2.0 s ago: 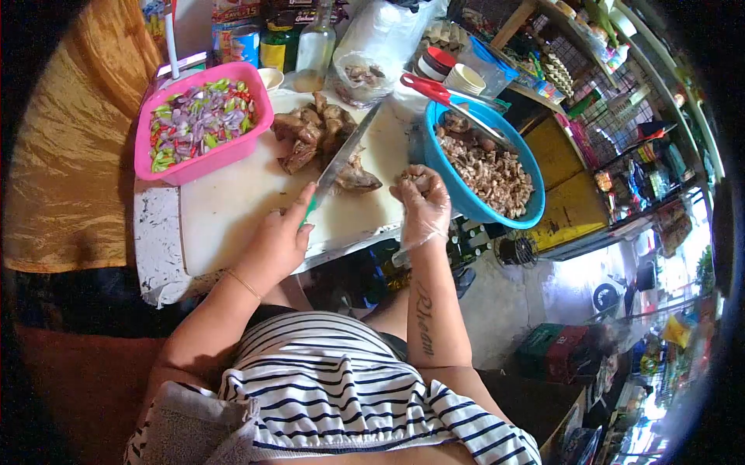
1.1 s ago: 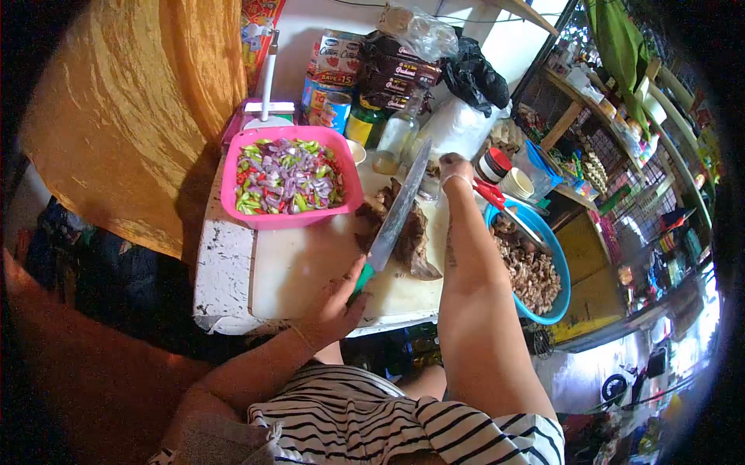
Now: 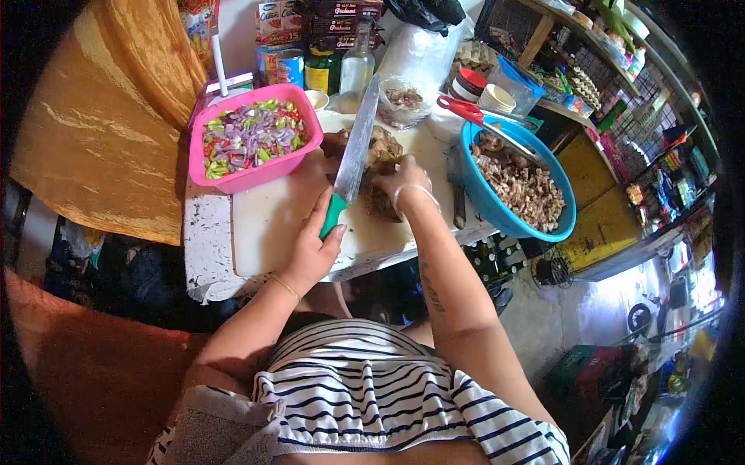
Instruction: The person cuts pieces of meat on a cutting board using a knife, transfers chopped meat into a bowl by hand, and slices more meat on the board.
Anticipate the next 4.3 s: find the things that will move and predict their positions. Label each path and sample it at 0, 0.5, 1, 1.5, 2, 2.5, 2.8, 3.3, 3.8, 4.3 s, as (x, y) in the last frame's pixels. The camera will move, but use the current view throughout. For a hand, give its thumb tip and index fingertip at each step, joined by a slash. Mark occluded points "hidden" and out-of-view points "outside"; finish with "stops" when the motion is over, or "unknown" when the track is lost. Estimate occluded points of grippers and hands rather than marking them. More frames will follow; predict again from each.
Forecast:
green-handled knife: (353, 160) (356, 179) (354, 196) (372, 191) (388, 179) (386, 194) (392, 181) (394, 190) (392, 179) (364, 178)
large elongated piece of cooked meat: (382, 186) (405, 175) (393, 196) (388, 201) (390, 200) (392, 202) (391, 198) (388, 207) (393, 201) (396, 202)
left hand: (339, 228)/(327, 186) (338, 236)/(334, 194) (321, 243)/(331, 203) (322, 250)/(340, 206) (349, 217)/(369, 184) (324, 248)/(349, 210) (343, 226)/(363, 193) (332, 241)/(356, 204) (351, 213)/(369, 180) (334, 237)/(327, 208)
right hand: (376, 177)/(401, 167) (402, 161)/(419, 150) (396, 193)/(409, 187) (399, 205)/(402, 198) (399, 207)/(401, 200) (401, 206)/(402, 197) (402, 208)/(400, 197) (402, 205)/(403, 196) (402, 207)/(403, 199) (457, 205)/(460, 204)

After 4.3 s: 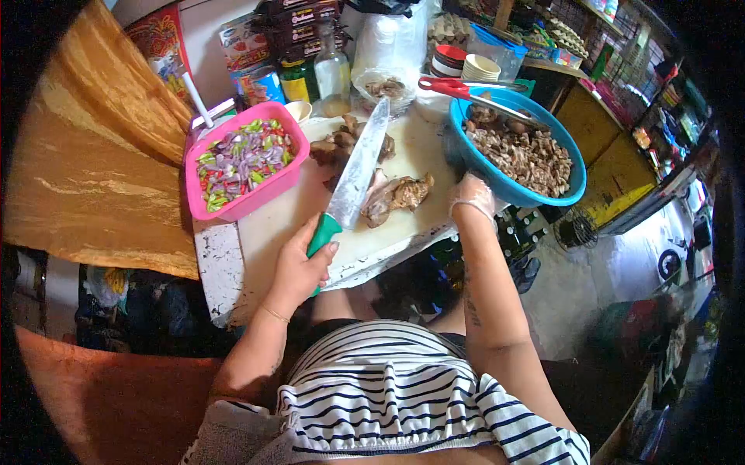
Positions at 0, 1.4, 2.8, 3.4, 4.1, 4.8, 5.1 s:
green-handled knife: (355, 180) (359, 164) (389, 176) (340, 143) (401, 175) (439, 159) (344, 152)
black-handled knife: (455, 160) (397, 172) (446, 161) (470, 165) (397, 172) (411, 144) (449, 158)
left hand: (337, 245)/(326, 217) (311, 237)/(309, 218) (343, 223)/(332, 215) (312, 206)/(302, 193) (342, 233)/(339, 217) (382, 230)/(371, 215) (323, 223)/(312, 217)
right hand: (460, 186)/(464, 184) (393, 247)/(395, 240) (467, 223)/(476, 209) (483, 227)/(489, 220) (402, 244)/(407, 240) (451, 215)/(459, 202) (482, 220)/(487, 210)

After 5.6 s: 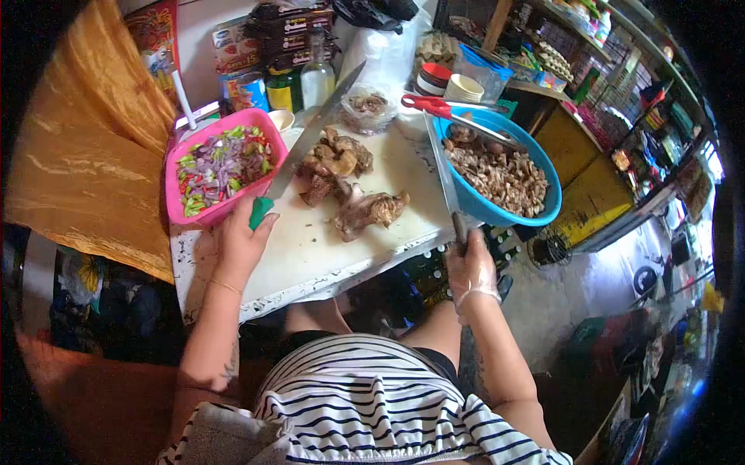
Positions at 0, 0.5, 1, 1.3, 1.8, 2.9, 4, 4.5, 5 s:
green-handled knife: (299, 151) (343, 158) (360, 206) (352, 204) (357, 202) (368, 191) (379, 185) (357, 219) (360, 220)
black-handled knife: (446, 184) (410, 174) (434, 188) stops
left hand: (282, 215)/(270, 203) (320, 236)/(303, 220) (315, 266)/(315, 224) (317, 258)/(316, 219) (326, 249)/(325, 214) (342, 229)/(345, 194) (353, 227)/(354, 192) (328, 269)/(329, 226) (330, 276)/(328, 234)
right hand: (453, 247)/(458, 239) (422, 212)/(434, 212) (382, 213)/(388, 202) (375, 206)/(378, 198) (371, 206)/(376, 197) (377, 208)/(381, 200) stops

